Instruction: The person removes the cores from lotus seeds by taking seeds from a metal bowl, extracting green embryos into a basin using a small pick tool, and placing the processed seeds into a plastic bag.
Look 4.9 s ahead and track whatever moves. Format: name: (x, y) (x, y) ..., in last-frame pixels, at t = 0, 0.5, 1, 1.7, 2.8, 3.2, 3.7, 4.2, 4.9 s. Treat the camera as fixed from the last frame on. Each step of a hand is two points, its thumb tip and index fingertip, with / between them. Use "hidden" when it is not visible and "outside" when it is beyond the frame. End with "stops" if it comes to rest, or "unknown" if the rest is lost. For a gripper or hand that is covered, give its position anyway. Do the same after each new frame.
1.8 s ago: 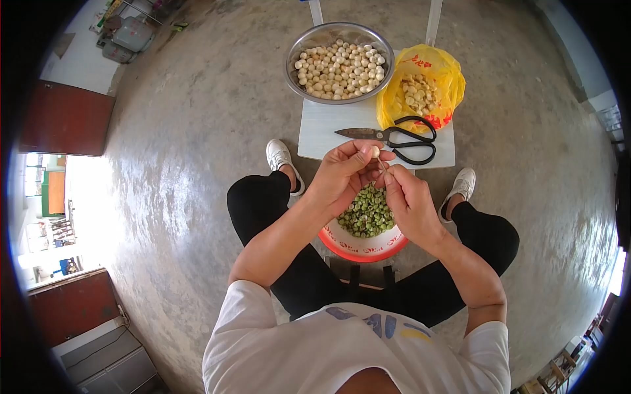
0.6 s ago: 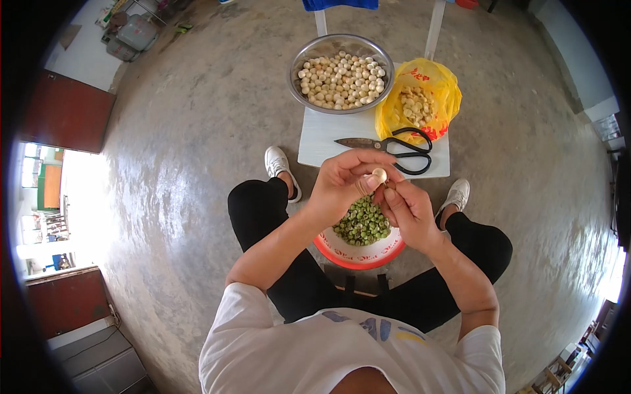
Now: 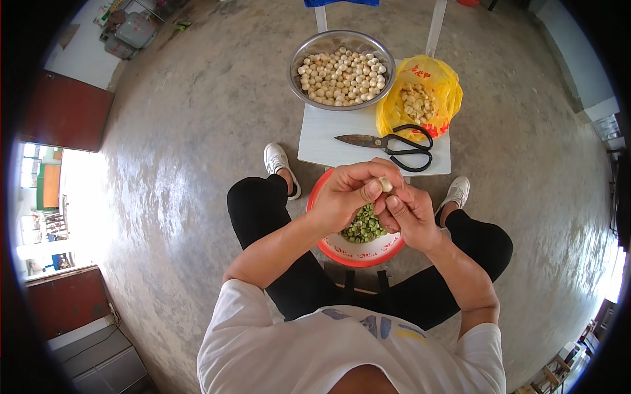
small blue-handled pick tool: (388, 194) (395, 198) (400, 194) (408, 189) hidden hidden (401, 187) (415, 178) (414, 178)
cream lotus seed: (385, 184) (392, 187) (389, 186) (408, 179) (389, 189) (387, 180) (390, 172) (389, 174) (389, 177)
left hand: (377, 185)/(397, 182) (391, 194)/(404, 178) (384, 192)/(383, 176) (373, 218)/(374, 212) (384, 193)/(380, 185) (383, 183)/(378, 180) (383, 178)/(383, 170) (380, 179)/(379, 174) (379, 183)/(379, 178)
right hand: (390, 198)/(378, 210) (397, 191)/(380, 190) (386, 195)/(390, 186) (411, 185)/(396, 191) (388, 192)/(392, 196) (392, 181)/(385, 195) (407, 163)/(394, 195) (390, 181)/(387, 163) (396, 175)/(389, 168)

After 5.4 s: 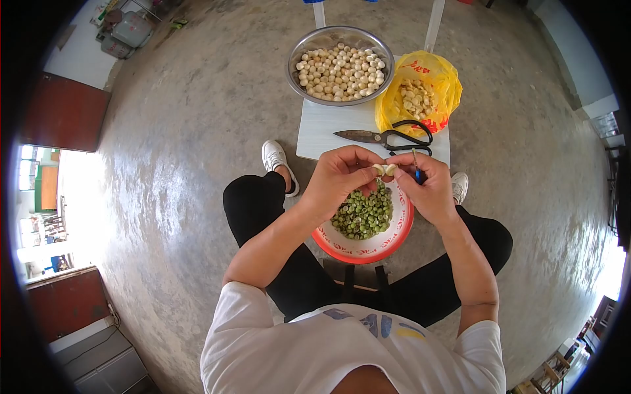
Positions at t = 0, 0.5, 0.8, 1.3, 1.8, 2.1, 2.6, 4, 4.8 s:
small blue-handled pick tool: (417, 171) (409, 173) (411, 171) (457, 114) (424, 153) (398, 187) (403, 181) (397, 124) (397, 130)
cream lotus seed: (385, 170) (382, 174) (383, 172) (435, 102) hidden hidden hidden hidden hidden
cream lotus seed: hidden hidden hidden hidden hidden hidden (337, 82) (386, 109) (391, 114)
left hand: (375, 170)/(380, 164) (378, 175)/(378, 165) (380, 175)/(376, 159) (382, 199)/(380, 194) (373, 185)/(372, 170) (325, 83)/(326, 75) (333, 89)/(339, 79) (380, 102)/(397, 106) (384, 108)/(396, 112)
right hand: (395, 170)/(389, 162) (386, 179)/(386, 171) (387, 172)/(389, 170) (436, 106)/(439, 102) (406, 153)/(406, 151) (390, 193)/(385, 175) (392, 183)/(392, 172) (407, 144)/(406, 140) (404, 147)/(405, 143)

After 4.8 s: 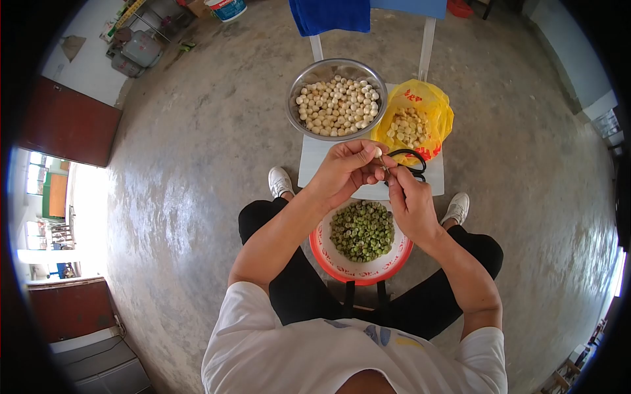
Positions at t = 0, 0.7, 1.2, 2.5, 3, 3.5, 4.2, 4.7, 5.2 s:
small blue-handled pick tool: (385, 165) (383, 176) hidden hidden hidden hidden hidden (406, 196) (416, 175)
cream lotus seed: (378, 152) (379, 164) (387, 176) (398, 184) (391, 183) (392, 184) (395, 175) (398, 173) (408, 192)
left hand: (371, 146)/(383, 149) (381, 163)/(388, 164) (386, 177)/(398, 174) (384, 202)/(386, 183) (388, 192)/(391, 177) (384, 185)/(387, 179) (390, 176)/(386, 175) (389, 177)/(389, 174) (383, 170)/(384, 172)
right hand: (392, 181)/(392, 177) (385, 187)/(382, 194) (392, 185)/(380, 194) (397, 187)/(397, 180) (396, 187)/(394, 183) (395, 188)/(395, 185) (400, 176)/(393, 190) (410, 169)/(399, 195) (408, 171)/(401, 183)

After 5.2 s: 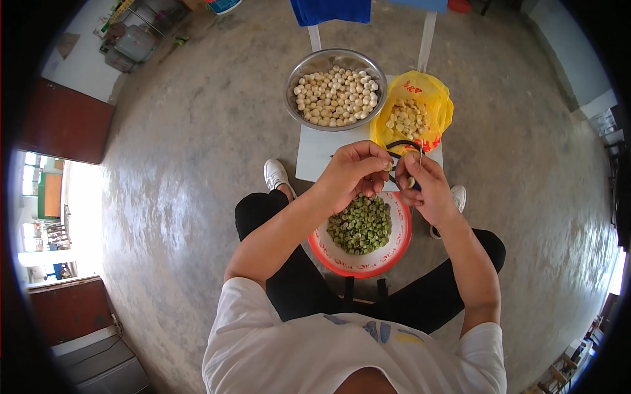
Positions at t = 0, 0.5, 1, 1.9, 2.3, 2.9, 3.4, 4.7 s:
small blue-handled pick tool: (419, 165) (423, 166) (401, 179) (421, 171) (419, 177) (420, 174) (432, 138) (417, 178)
cream lotus seed: (410, 182) (405, 170) (390, 166) (395, 165) (393, 171) (392, 171) hidden (389, 175)
left hand: (385, 160)/(386, 162) (381, 163)/(380, 164) (393, 182)/(391, 174) (389, 166)/(389, 167) (391, 169)/(388, 173) (386, 170)/(387, 174) (384, 159)/(392, 169) (389, 177)/(385, 177)
right hand: (411, 161)/(403, 173) (409, 177)/(399, 153) (401, 186)/(393, 141) (396, 176)/(395, 156) (395, 181)/(393, 162) (396, 181)/(394, 164) (424, 132)/(424, 118) (397, 178)/(393, 165)

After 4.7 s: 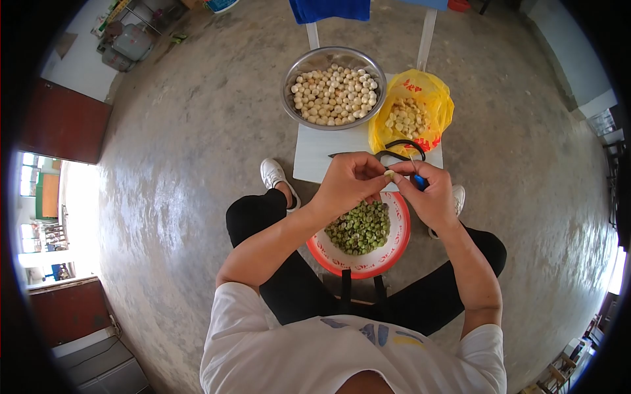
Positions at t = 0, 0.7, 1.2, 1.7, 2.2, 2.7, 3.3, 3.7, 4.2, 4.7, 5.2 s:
small blue-handled pick tool: (418, 178) (413, 185) (396, 186) (432, 130) (410, 171) (387, 210) (390, 175) (380, 178) stops
left hand: (389, 178)/(385, 177) (385, 175)/(388, 184) (380, 176)/(382, 180) (377, 206)/(376, 202) (351, 171)/(348, 167) (337, 111)/(339, 103) (363, 155)/(371, 149) (363, 158)/(377, 157) (367, 159)/(381, 158) (373, 164)/(384, 156) (365, 159)/(381, 156)
right hand: (397, 179)/(393, 165) (392, 189)/(388, 167) (393, 183)/(388, 166) (426, 127)/(425, 110) (387, 223)/(390, 217) (381, 218)/(390, 208) (401, 186)/(396, 186) (389, 191)/(387, 187) (387, 191)/(388, 186) (388, 190)/(386, 185) (385, 191)/(384, 182)

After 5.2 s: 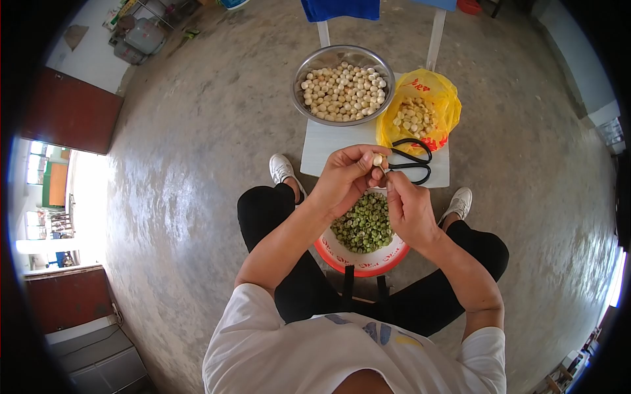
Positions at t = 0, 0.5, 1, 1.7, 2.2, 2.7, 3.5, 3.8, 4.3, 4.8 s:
small blue-handled pick tool: (384, 170) (384, 171) (387, 179) hidden hidden (411, 190) hidden hidden hidden (402, 196)
cream lotus seed: (378, 160) (380, 160) (383, 169) (390, 181) (386, 183) (401, 181) (393, 188) (392, 189) (390, 180) (392, 177)
left hand: (370, 154)/(386, 152) (371, 154)/(387, 152) (383, 169)/(388, 146) (390, 193)/(390, 160) (377, 182)/(375, 176) (389, 209)/(388, 195) (388, 189)/(389, 185) (387, 190)/(385, 186) (383, 182)/(381, 177) (385, 182)/(382, 179)
right hand: (389, 186)/(388, 177) (391, 187)/(392, 183) (390, 188)/(385, 182) (390, 189)/(392, 184) (391, 192)/(394, 180) (400, 193)/(403, 183) (395, 193)/(395, 189) (394, 191)/(397, 193) (395, 178)/(389, 192) (403, 172)/(397, 200)

